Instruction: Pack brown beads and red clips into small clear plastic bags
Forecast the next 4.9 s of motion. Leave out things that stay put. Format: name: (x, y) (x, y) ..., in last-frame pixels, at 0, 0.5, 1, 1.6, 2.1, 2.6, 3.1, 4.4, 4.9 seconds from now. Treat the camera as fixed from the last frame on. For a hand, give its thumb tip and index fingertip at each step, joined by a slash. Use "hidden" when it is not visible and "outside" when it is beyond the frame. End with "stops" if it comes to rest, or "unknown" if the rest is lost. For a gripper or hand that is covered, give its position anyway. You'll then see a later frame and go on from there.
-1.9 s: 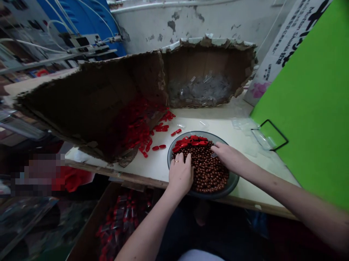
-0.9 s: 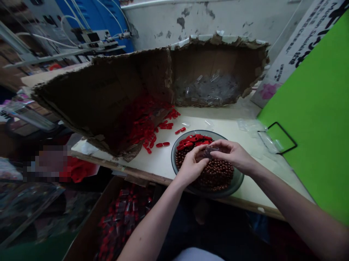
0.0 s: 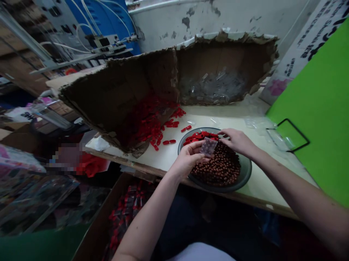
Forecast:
small clear plastic container: (209, 147) (209, 137) (218, 138) (215, 143) (220, 152) (218, 154) (219, 161) hidden hidden
red plastic clip: hidden hidden hidden (229, 125) (221, 137) (223, 142) (224, 153) hidden hidden
left hand: (209, 157)/(209, 143) (206, 145)/(204, 135) (218, 146)/(213, 136) (216, 148)/(212, 141) (220, 152)/(218, 151) (220, 156)/(219, 154) (219, 160)/(219, 157) unknown
right hand: (220, 140)/(217, 137) (215, 142)/(211, 139) (212, 143)/(210, 142) (230, 131)/(226, 128) (227, 148)/(223, 143) (225, 152)/(223, 148) (222, 142)/(217, 145) (270, 136)/(266, 138) (258, 149)/(261, 145)

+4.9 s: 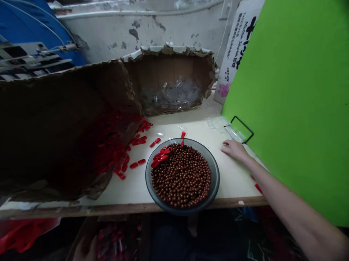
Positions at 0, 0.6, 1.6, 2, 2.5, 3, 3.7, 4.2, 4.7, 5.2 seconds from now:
small clear plastic container: hidden (190, 165) (182, 170) (182, 172) (179, 175) (174, 177) (165, 175) (175, 170) (179, 167) (180, 171)
red plastic clip: hidden hidden hidden hidden hidden hidden (187, 158) (182, 156) (182, 159) (181, 164)
left hand: (100, 228)/(98, 222) (173, 187)/(167, 179) (181, 180)/(180, 167) (185, 184)/(183, 170) (180, 186)/(182, 175) (179, 191)/(177, 176) (165, 179)/(165, 176) (173, 170)/(175, 167) (179, 167)/(181, 161) (180, 170)/(182, 164)
right hand: (222, 149)/(223, 144) (194, 162)/(192, 163) (182, 177)/(182, 169) (186, 178)/(181, 167) (186, 173)/(181, 163) (182, 160)/(183, 157) (186, 165)/(180, 153) (185, 163)/(177, 152) (189, 166)/(178, 152) (190, 172)/(179, 158)

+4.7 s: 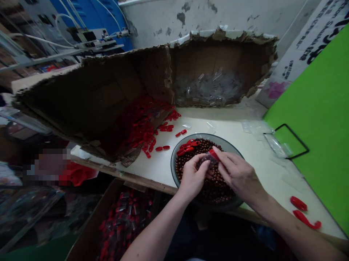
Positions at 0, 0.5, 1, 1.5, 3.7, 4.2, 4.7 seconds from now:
small clear plastic container: (209, 161) (209, 166) (211, 173) (218, 184) hidden hidden hidden
red plastic clip: (214, 154) (212, 159) (215, 168) (226, 182) hidden hidden hidden
left hand: (211, 161)/(211, 157) (210, 164)/(212, 160) (212, 172)/(215, 170) (219, 170)/(216, 185) (177, 138)/(177, 132) stops
right hand: (221, 163)/(212, 146) (219, 170)/(212, 152) (220, 159)/(211, 149) (215, 150)/(198, 151) (233, 123)/(234, 126) unknown

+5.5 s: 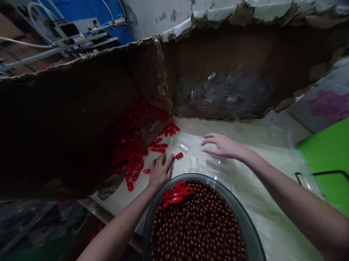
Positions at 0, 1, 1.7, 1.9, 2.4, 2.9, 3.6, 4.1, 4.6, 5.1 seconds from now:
small clear plastic container: hidden hidden outside outside (215, 251) (207, 260) outside outside outside outside
left hand: (171, 166)/(173, 155) (166, 166)/(167, 155) outside outside/(182, 252) (161, 260)/(170, 238) (160, 259)/(166, 236) outside/(178, 247) outside outside outside
right hand: (204, 151)/(202, 148) (248, 210)/(246, 194) outside outside/(209, 258) outside/(204, 235) (212, 235)/(208, 232) outside/(191, 258) outside outside outside

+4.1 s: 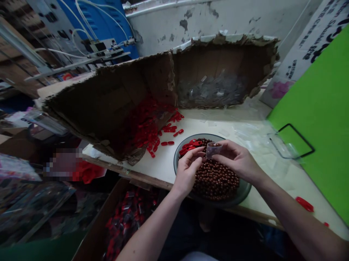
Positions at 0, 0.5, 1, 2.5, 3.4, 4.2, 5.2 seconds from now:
small clear plastic container: (213, 150) (214, 146) (210, 144) (186, 140) (213, 154) (213, 167) (218, 173)
red plastic clip: hidden hidden hidden (202, 141) (212, 137) (212, 154) (224, 171)
left hand: (201, 158)/(204, 149) (206, 154)/(208, 144) (210, 151)/(210, 144) (187, 150)/(189, 138) (215, 155)/(218, 152) (217, 167)/(218, 167) (218, 159)/(216, 174)
right hand: (213, 157)/(212, 148) (213, 153)/(214, 140) (218, 150)/(215, 136) (206, 144)/(203, 141) (220, 149)/(214, 144) (219, 163)/(214, 159) (211, 140)/(197, 143)

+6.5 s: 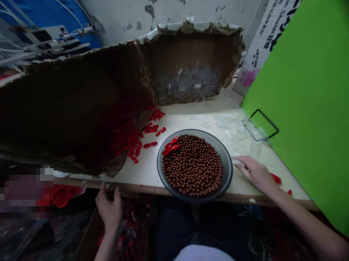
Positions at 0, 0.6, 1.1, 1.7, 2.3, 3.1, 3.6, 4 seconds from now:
small clear plastic container: hidden hidden (192, 160) (192, 151) (194, 152) (177, 149) (155, 160) (166, 156)
red plastic clip: hidden hidden hidden hidden hidden hidden (170, 149) (184, 149)
left hand: (120, 189)/(110, 183) (177, 165)/(179, 153) (180, 165)/(183, 150) (195, 161)/(192, 146) (196, 165)/(193, 145) (176, 157)/(174, 147) (152, 161)/(150, 158) (165, 159)/(167, 152)
right hand: (236, 165)/(232, 159) (202, 158)/(200, 162) (192, 164)/(191, 159) (200, 158)/(192, 144) (200, 155)/(194, 141) (190, 141)/(186, 138) (174, 151)/(173, 149) (189, 153)/(187, 148)

